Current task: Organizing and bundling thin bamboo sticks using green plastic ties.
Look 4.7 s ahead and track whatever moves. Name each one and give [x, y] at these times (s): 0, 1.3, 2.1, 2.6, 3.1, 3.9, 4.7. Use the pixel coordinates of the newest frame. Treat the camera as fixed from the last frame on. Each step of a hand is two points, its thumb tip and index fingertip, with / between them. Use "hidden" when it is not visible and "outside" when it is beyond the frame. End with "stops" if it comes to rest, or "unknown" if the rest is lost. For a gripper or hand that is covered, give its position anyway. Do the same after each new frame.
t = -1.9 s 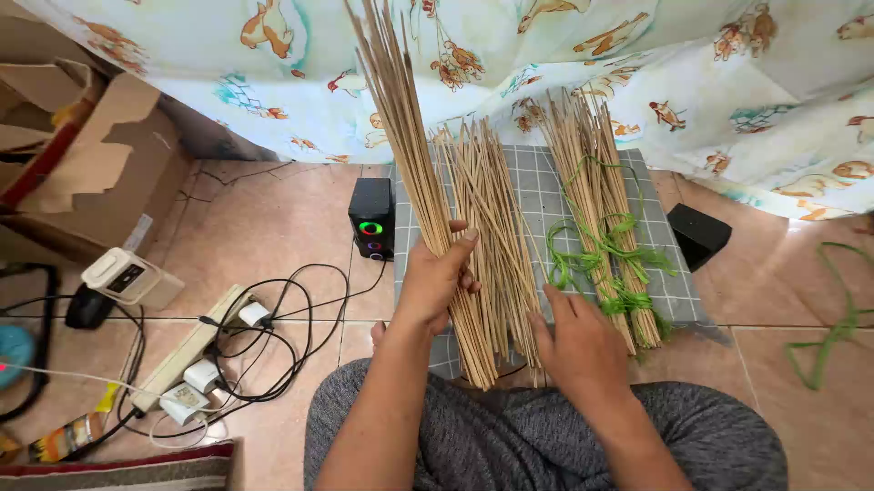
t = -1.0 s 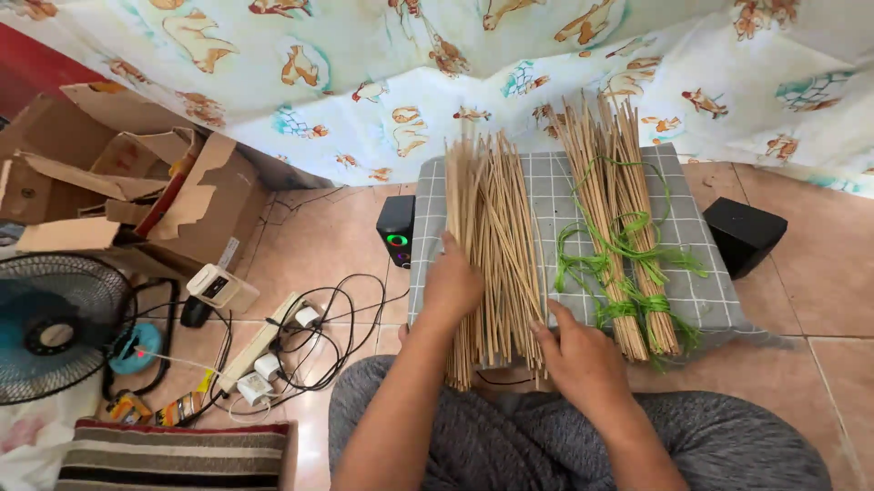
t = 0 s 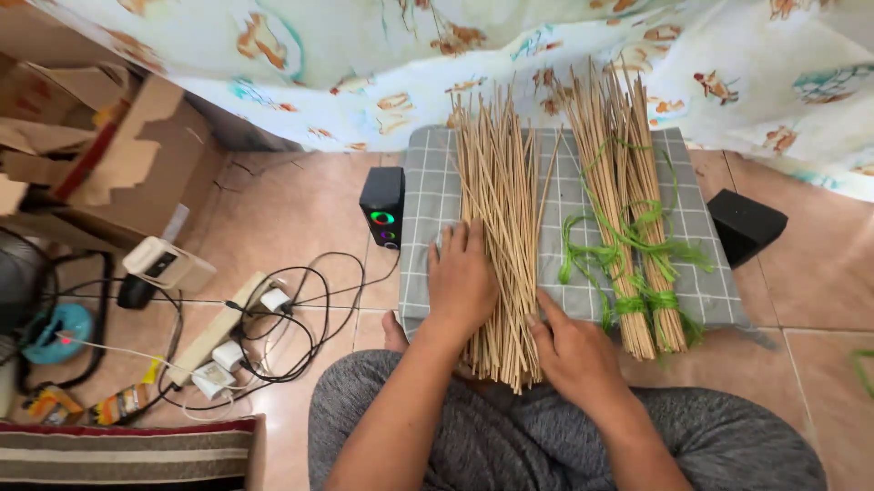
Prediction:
bundle of thin bamboo sticks: [646, 211] [646, 211] [646, 211] [646, 211] [643, 215] [783, 248] [395, 177]
green plastic tie: [617, 250] [603, 258] [617, 206] [559, 250] [574, 253] [566, 242] [574, 261]
green plastic tie: [662, 300] [662, 300] [662, 300] [662, 300] [655, 303] [855, 427] [511, 309]
left hand: [480, 264]/[472, 222] [540, 284]/[523, 237] [524, 270]/[515, 229] [517, 281]/[527, 221] [543, 285]/[572, 238] [587, 281]/[581, 266] [473, 225]/[473, 205]
right hand: [535, 325]/[542, 291] [610, 253]/[605, 239] [652, 177]/[646, 155] [556, 286]/[544, 258] [649, 316]/[671, 283] [846, 461]/outside [580, 399]/[577, 360]

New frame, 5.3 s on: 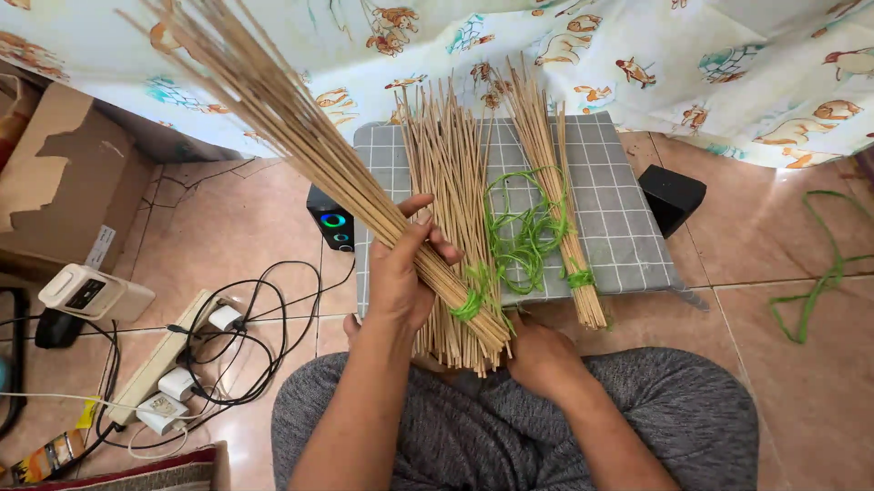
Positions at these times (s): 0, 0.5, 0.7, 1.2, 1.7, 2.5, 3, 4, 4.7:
bundle of thin bamboo sticks: [348, 177] [353, 176] [359, 174] [373, 168] [392, 160] [401, 160] [407, 163] [411, 156] [373, 165]
green plastic tie: [472, 300] [469, 298] [492, 294] [493, 304] [490, 305] [477, 305] [480, 306] [475, 312] [479, 290]
left hand: [425, 215]/[424, 196] [416, 219]/[420, 193] [429, 221]/[427, 190] [459, 216]/[456, 201] [460, 211]/[459, 201] [457, 212]/[449, 198] [463, 213]/[456, 199] [465, 220]/[460, 207] [440, 203]/[431, 201]
right hand: [512, 354]/[511, 313] [525, 367]/[522, 356] [483, 346]/[501, 276] [548, 303]/[541, 255] [525, 314]/[512, 298] [523, 324]/[509, 288] [511, 319]/[506, 313] [495, 330]/[484, 315] [471, 334]/[473, 321]

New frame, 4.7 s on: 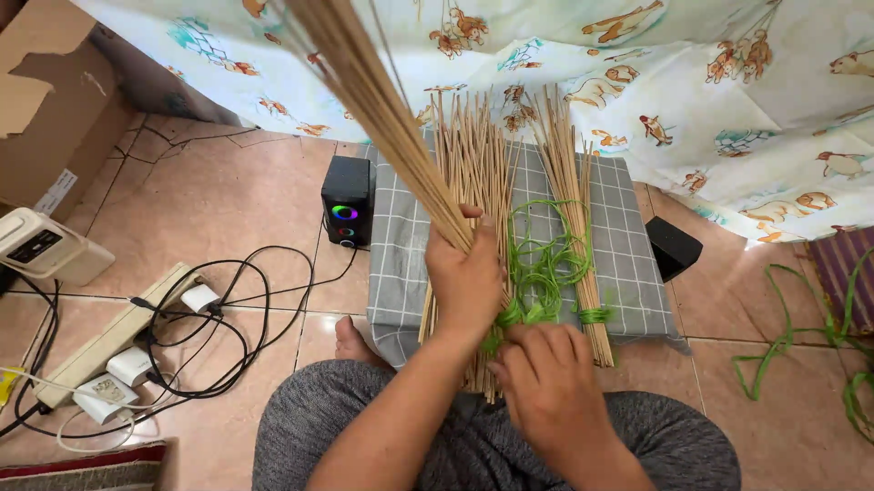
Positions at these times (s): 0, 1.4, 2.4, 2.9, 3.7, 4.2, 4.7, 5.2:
bundle of thin bamboo sticks: [417, 170] [342, 184] [320, 178] [390, 172] [431, 230] [428, 235] hidden hidden
green plastic tie: [508, 319] [511, 285] [550, 312] [649, 185] [552, 209] stops
left hand: [486, 225]/[476, 220] [437, 203]/[423, 199] [413, 184]/[397, 175] [467, 217]/[459, 207] [439, 270]/[429, 235] [427, 262]/[411, 228] [441, 255]/[424, 211] [452, 242]/[434, 207]
right hand: [496, 363]/[501, 350] [558, 350]/[556, 321] [533, 332]/[532, 304] [623, 176]/[627, 169] [536, 337]/[546, 301] [532, 337]/[538, 301] [635, 308]/[636, 288] [619, 327]/[619, 294]

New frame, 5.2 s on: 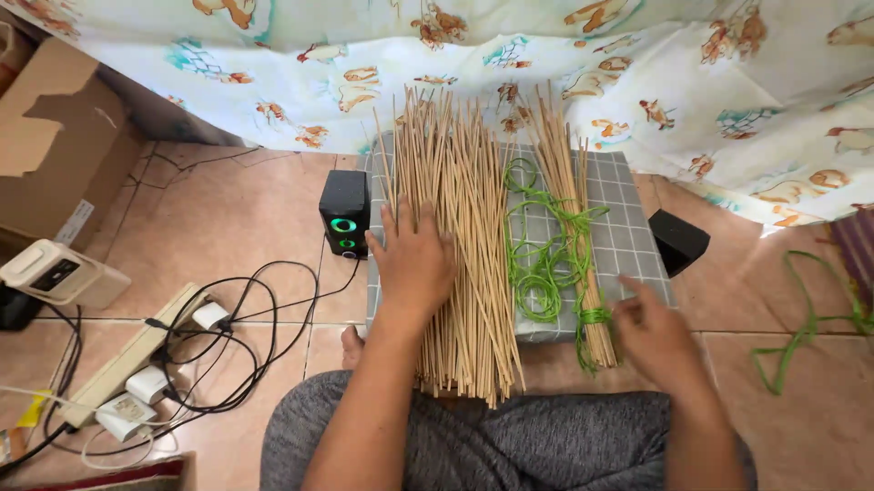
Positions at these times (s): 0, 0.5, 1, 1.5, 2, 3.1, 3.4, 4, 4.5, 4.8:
bundle of thin bamboo sticks: [571, 226] [567, 229] [617, 214] [539, 198] [422, 179] [441, 180] [451, 182] [450, 182] [455, 189] [444, 188]
green plastic tie: [593, 316] [573, 324] [650, 308] [590, 320] [508, 317] [500, 313] [501, 315] stops
left hand: [444, 239]/[425, 206] [486, 247]/[478, 206] [490, 253]/[542, 189] [562, 268]/[536, 235] [488, 218]/[488, 198] [505, 231]/[503, 205] [505, 232]/[503, 209] [502, 235]/[498, 212] [505, 240]/[502, 220] [498, 240]/[497, 222]
right hand: [618, 315]/[619, 282] [582, 308]/[602, 270] [634, 305]/[665, 252] [567, 316]/[595, 264] [554, 337]/[540, 283] [528, 334]/[526, 318] [528, 335]/[524, 325] [528, 341]/[524, 321] [523, 330]/[521, 324] [519, 344]/[518, 313]

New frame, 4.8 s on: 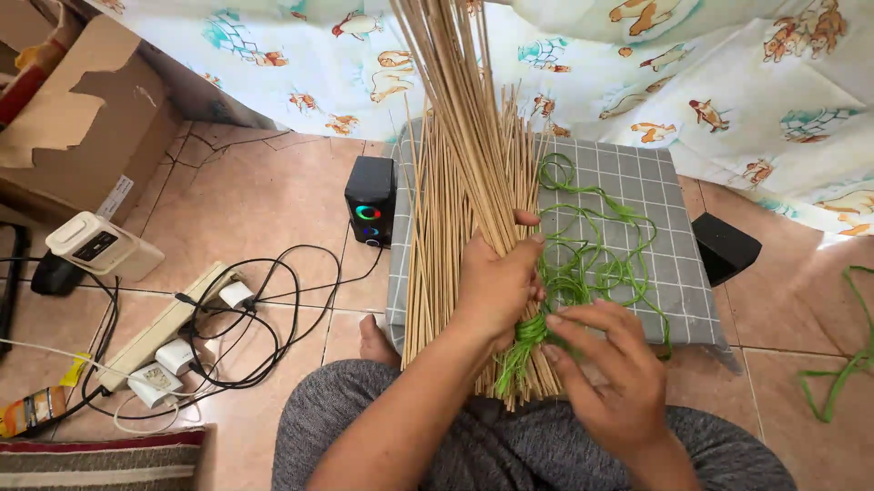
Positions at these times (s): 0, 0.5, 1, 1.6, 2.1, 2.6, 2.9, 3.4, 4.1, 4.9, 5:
bundle of thin bamboo sticks: [481, 184] [491, 192] [498, 192] [473, 176] [402, 164] [376, 185] [414, 169] [372, 185] [389, 159] [411, 166] [431, 178]
green plastic tie: [530, 330] [521, 335] [529, 331] [523, 321] [539, 293] [550, 282] [520, 297] [535, 255] [544, 279] [718, 151] [652, 172]
left hand: [535, 243]/[535, 223] [539, 247]/[542, 228] [544, 247]/[548, 225] [525, 227]/[533, 199] [508, 214]/[508, 183] [496, 208]/[489, 183] [495, 209]/[494, 183] [467, 189]/[470, 176] [506, 201]/[505, 200] [490, 201]/[491, 200] [506, 209]/[509, 206]
right hand: [550, 355]/[552, 322] [573, 337]/[568, 326] [562, 339]/[558, 329] [614, 349]/[592, 342] [548, 334]/[558, 279] [547, 313]/[540, 298] [625, 298]/[613, 290] [718, 288]/[748, 268] [515, 292]/[532, 248] [688, 130]/[705, 134] [624, 166]/[644, 156]

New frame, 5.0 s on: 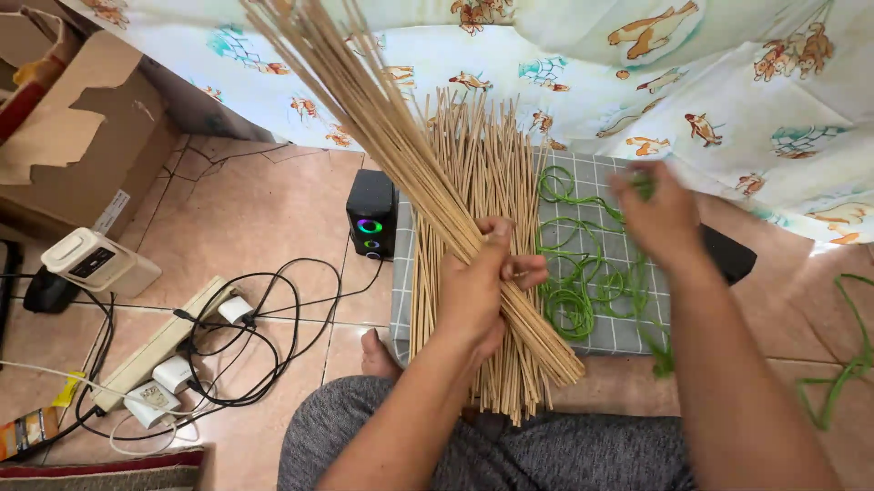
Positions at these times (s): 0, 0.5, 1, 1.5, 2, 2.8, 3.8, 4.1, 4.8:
bundle of thin bamboo sticks: [430, 198] [485, 217] [486, 218] [480, 228] hidden hidden hidden hidden hidden
green plastic tie: [642, 188] [619, 252] [619, 252] [619, 252] [619, 252] [619, 252] [619, 252] [619, 252] [630, 235]
left hand: [503, 227]/[505, 224] [537, 265]/[539, 262] [499, 257]/[461, 220] [482, 261]/[464, 213] [478, 254]/[466, 215] [479, 243]/[457, 203] [482, 239]/[461, 207] [464, 213]/[455, 229] [523, 238]/[516, 215]
right hand: [615, 183]/[633, 173] [507, 381]/[539, 286] [497, 336]/[523, 273] [485, 324]/[496, 314] [518, 319]/[521, 282] [486, 308]/[501, 259] [488, 298]/[501, 254] [562, 306]/[561, 271] [639, 216]/[635, 207]

